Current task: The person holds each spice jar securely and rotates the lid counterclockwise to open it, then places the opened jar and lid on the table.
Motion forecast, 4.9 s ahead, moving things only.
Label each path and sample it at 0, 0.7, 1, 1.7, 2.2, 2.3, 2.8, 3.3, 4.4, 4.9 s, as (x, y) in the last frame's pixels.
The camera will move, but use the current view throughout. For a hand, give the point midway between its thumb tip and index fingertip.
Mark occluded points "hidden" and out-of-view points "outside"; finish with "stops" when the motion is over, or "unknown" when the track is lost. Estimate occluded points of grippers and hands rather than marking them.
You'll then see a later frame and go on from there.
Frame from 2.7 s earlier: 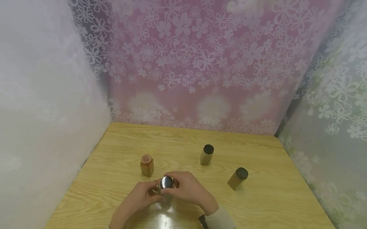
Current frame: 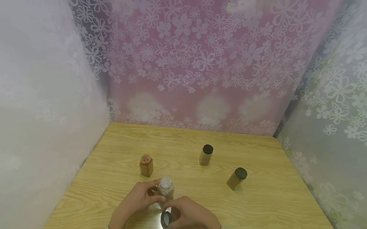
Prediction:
glass jar of greenish-tan spice: (205, 157) (205, 157) (205, 157) (205, 157) (205, 157) (205, 157) (205, 157) (206, 158) (202, 160) (199, 164)
black lid of the greenish-tan spice jar: (208, 149) (208, 149) (208, 149) (208, 149) (208, 149) (208, 149) (208, 149) (209, 149) (204, 151) (201, 155)
left hand: (167, 188) (167, 188) (167, 188) (167, 189) (171, 167) (179, 164) (204, 148) (205, 151) (204, 156) (202, 160)
right hand: (169, 219) (170, 220) (170, 221) (179, 213) (201, 170) (204, 162) (211, 144) (210, 147) (206, 151) (202, 155)

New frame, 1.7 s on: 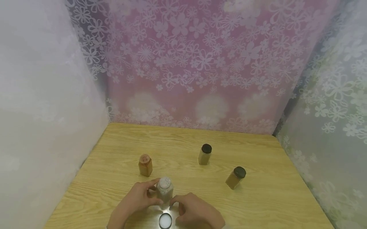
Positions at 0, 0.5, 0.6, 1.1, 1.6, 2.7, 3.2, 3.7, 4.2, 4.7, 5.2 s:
glass jar of greenish-tan spice: (204, 156) (204, 156) (204, 156) (204, 156) (204, 157) (200, 159) (198, 163) (195, 169) stops
black lid of the greenish-tan spice jar: (206, 148) (206, 148) (206, 148) (206, 148) (207, 148) (203, 151) (200, 154) (197, 159) stops
left hand: (166, 189) (169, 167) (178, 163) (202, 148) (204, 150) (203, 155) (201, 159) (199, 166) stops
right hand: (178, 213) (200, 170) (203, 162) (210, 144) (209, 146) (205, 150) (201, 154) (198, 160) (197, 162) (196, 162) (202, 163)

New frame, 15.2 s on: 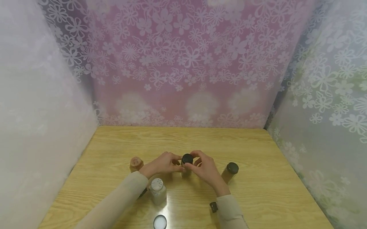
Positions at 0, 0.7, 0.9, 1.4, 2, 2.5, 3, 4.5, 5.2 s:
black lid of the greenish-tan spice jar: (188, 159) (187, 159) (187, 159) (189, 159) (193, 168) (193, 181) (191, 186) stops
left hand: (189, 163) (189, 163) (189, 163) (189, 163) (189, 163) (189, 163) (189, 163) (223, 152) (233, 170)
right hand: (191, 159) (189, 158) (189, 160) (191, 159) (195, 167) (195, 180) (193, 185) (223, 159) (235, 162)

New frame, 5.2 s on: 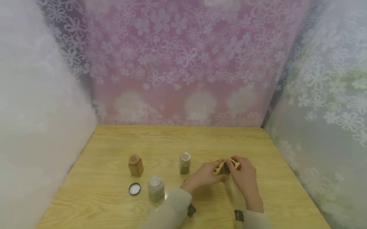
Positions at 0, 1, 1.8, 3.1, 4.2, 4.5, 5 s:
right hand: (232, 160) (231, 165) (236, 168) (236, 169) (232, 165) (236, 169) (231, 167)

